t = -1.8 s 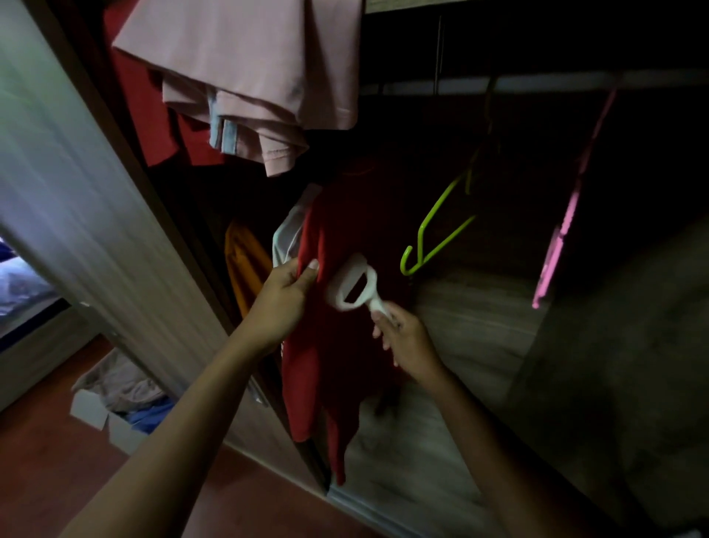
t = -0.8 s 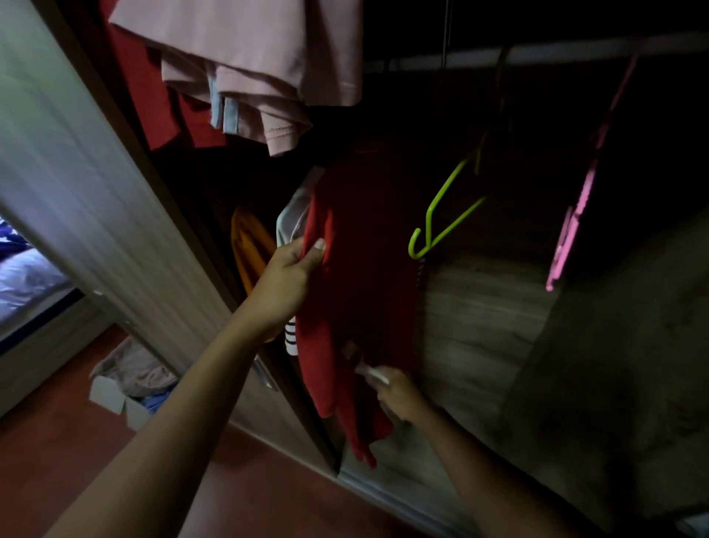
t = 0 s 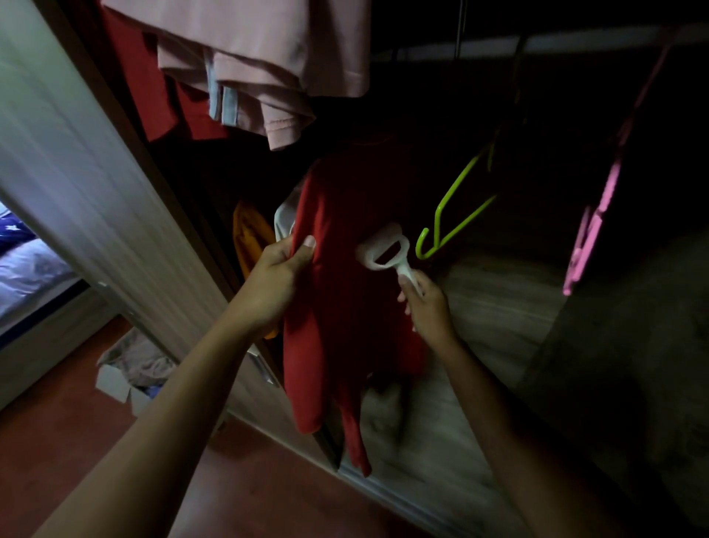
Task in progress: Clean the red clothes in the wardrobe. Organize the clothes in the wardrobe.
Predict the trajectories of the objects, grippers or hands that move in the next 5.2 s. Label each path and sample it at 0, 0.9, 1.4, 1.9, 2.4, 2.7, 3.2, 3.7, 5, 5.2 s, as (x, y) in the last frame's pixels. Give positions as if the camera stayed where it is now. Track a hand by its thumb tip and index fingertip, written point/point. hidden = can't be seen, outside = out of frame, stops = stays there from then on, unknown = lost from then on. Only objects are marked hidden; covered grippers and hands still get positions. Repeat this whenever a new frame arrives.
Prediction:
white lint roller: (389, 253) (377, 197) (341, 340) (372, 215) (354, 371) (341, 311) outside hidden hidden hidden
plain red T-shirt: (346, 283) (348, 277) (337, 273) (343, 277) (344, 282) (337, 275) (338, 373) hidden hidden hidden
left hand: (312, 239)/(330, 254) (311, 240)/(334, 254) (281, 238)/(299, 249) (293, 240)/(314, 245) (298, 246)/(320, 256) (310, 252)/(329, 264) (430, 416)/(439, 415) outside unknown
right hand: (403, 278)/(396, 282) (390, 232)/(384, 234) (363, 351)/(361, 356) (394, 245)/(388, 245) (367, 377)/(373, 374) (374, 327)/(370, 330) outside unknown

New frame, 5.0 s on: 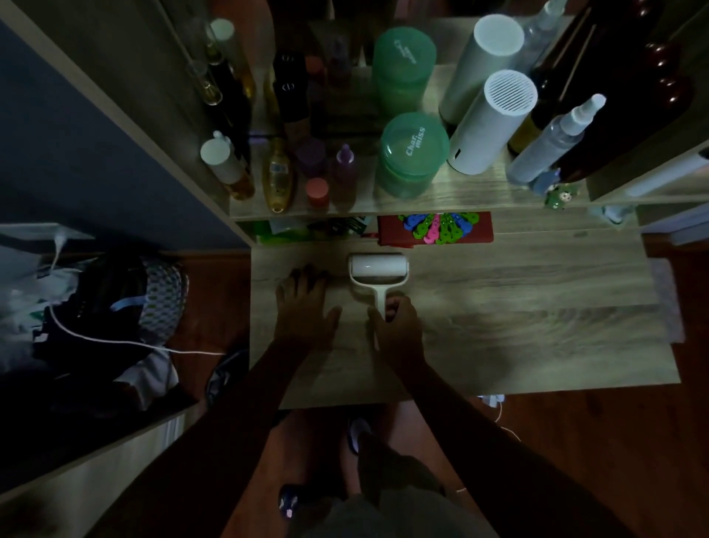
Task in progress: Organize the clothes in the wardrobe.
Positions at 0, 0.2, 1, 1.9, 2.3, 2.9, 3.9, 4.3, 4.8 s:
white lint roller: (379, 277) (380, 279) (290, 496) hidden hidden hidden hidden hidden hidden
left hand: (340, 310)/(325, 276) (341, 310)/(325, 277) outside unknown
right hand: (371, 309)/(384, 311) (373, 308)/(388, 307) outside unknown

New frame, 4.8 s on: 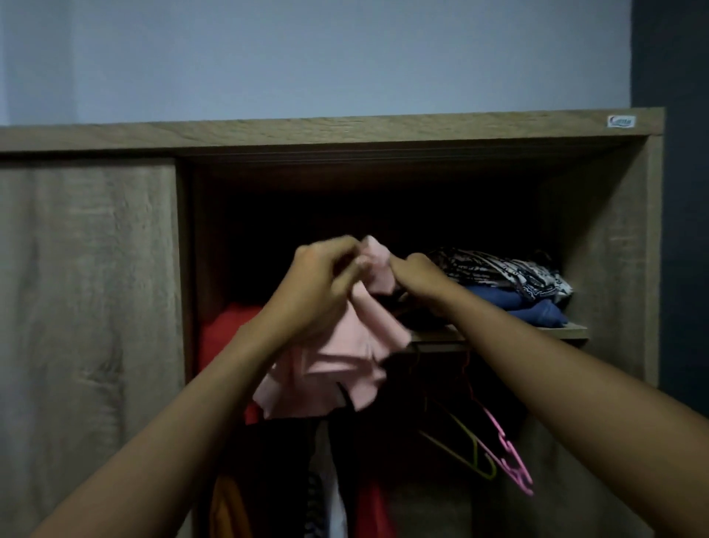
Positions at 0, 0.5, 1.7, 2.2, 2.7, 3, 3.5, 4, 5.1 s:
pink polo shirt: (338, 349) (341, 357) (319, 501) outside outside outside outside outside outside
green plastic hanger: (456, 441) (456, 441) (456, 441) (456, 441) (456, 441) (456, 441) (456, 441) (456, 441) (440, 412)
left hand: (366, 257)/(365, 266) (318, 296)/(314, 278) (252, 330)/(280, 300) (280, 388)/(306, 350) (329, 384)/(343, 364) (351, 406)/(331, 429) (347, 408)/(338, 412) (351, 461)/(351, 482) (358, 415)/(350, 442)
right hand: (376, 249)/(384, 283) (366, 289)/(351, 269) (384, 335)/(389, 344) (418, 353)/(406, 365) (418, 421)/(397, 424) (431, 443)/(410, 438) (408, 504)/(402, 473) (436, 521)/(430, 500) (441, 405)/(449, 412)

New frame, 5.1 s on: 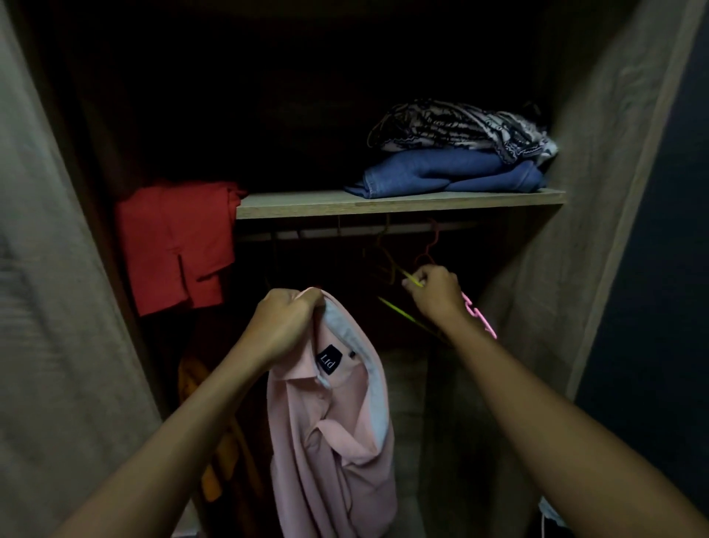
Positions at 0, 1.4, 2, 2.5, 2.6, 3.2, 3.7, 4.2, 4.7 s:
pink polo shirt: (335, 433) outside outside outside outside outside outside outside outside
left hand: (317, 294)/(310, 319) (488, 338)/(487, 367) (329, 393)/(347, 347) (335, 380)/(325, 386) (383, 395)/(361, 407) (443, 373)/(433, 395) (483, 363)/(448, 392) (496, 389)/(412, 410) (495, 355)/(438, 405)
right hand: (405, 282)/(413, 288) outside (664, 460)/(645, 465) (643, 480)/(672, 463) (641, 477)/(679, 488) outside/(708, 343) (568, 290)/(595, 345) (541, 244)/(545, 292) (529, 222)/(541, 269)

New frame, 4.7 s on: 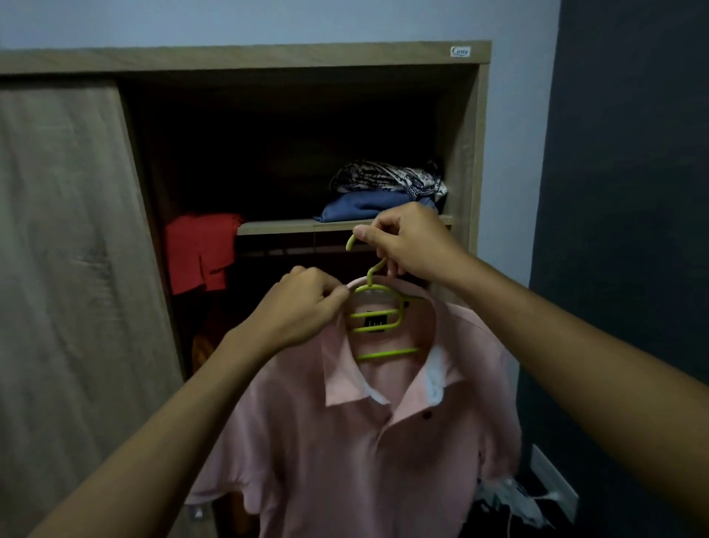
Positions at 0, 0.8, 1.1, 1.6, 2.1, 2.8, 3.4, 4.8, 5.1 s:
pink polo shirt: (371, 433) (402, 464) (467, 474) (399, 398) (320, 359) (330, 359) (294, 334) stops
green plastic hanger: (374, 311) (368, 335) (389, 361) (348, 308) (329, 257) (331, 261) hidden hidden hidden
red polo shirt with deer logo: (202, 251) (202, 251) (202, 251) (202, 251) (202, 251) (202, 251) (204, 249) (277, 281) (287, 287)
left hand: (346, 284)/(321, 307) (323, 304)/(301, 342) (317, 319)/(302, 341) (315, 317)/(300, 327) (311, 310)/(294, 312) (305, 312)/(287, 308) (237, 209)/(214, 212) (243, 187)/(243, 225) (267, 234)/(262, 238)
right hand: (357, 225)/(373, 248) (435, 324)/(446, 350) (430, 331)/(449, 356) (376, 315)/(378, 331) (341, 288)/(344, 301) (335, 288)/(343, 295) (277, 223)/(291, 240) (276, 247)/(260, 227) (278, 268)/(279, 257)

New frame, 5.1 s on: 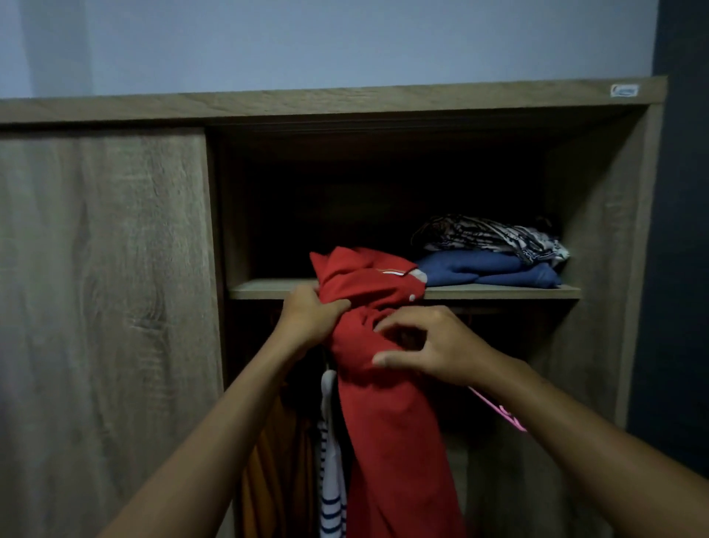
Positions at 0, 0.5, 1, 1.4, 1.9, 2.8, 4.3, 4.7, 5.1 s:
red polo shirt with deer logo: (388, 383) (376, 384) (443, 441) (466, 442) (380, 470) (406, 474) (421, 459) (391, 520) outside
pink plastic hanger: (496, 408) (496, 408) (496, 408) (496, 408) (496, 408) (496, 408) (496, 383) (496, 436) (500, 507)
left hand: (352, 302)/(343, 304) (378, 363)/(387, 331) (386, 337)/(373, 354) (390, 347)/(382, 366) (421, 311)/(421, 321) (340, 330)/(335, 349) (407, 340)/(404, 355) (387, 362)/(387, 380) (367, 380)/(359, 409)
right hand: (375, 355)/(374, 338) (405, 308)/(415, 298) (425, 323)/(417, 307) (447, 317)/(437, 300) (419, 354)/(432, 340) (464, 340)/(474, 361) (485, 363)/(502, 379) (501, 434)/(519, 467) (539, 468)/(509, 518)

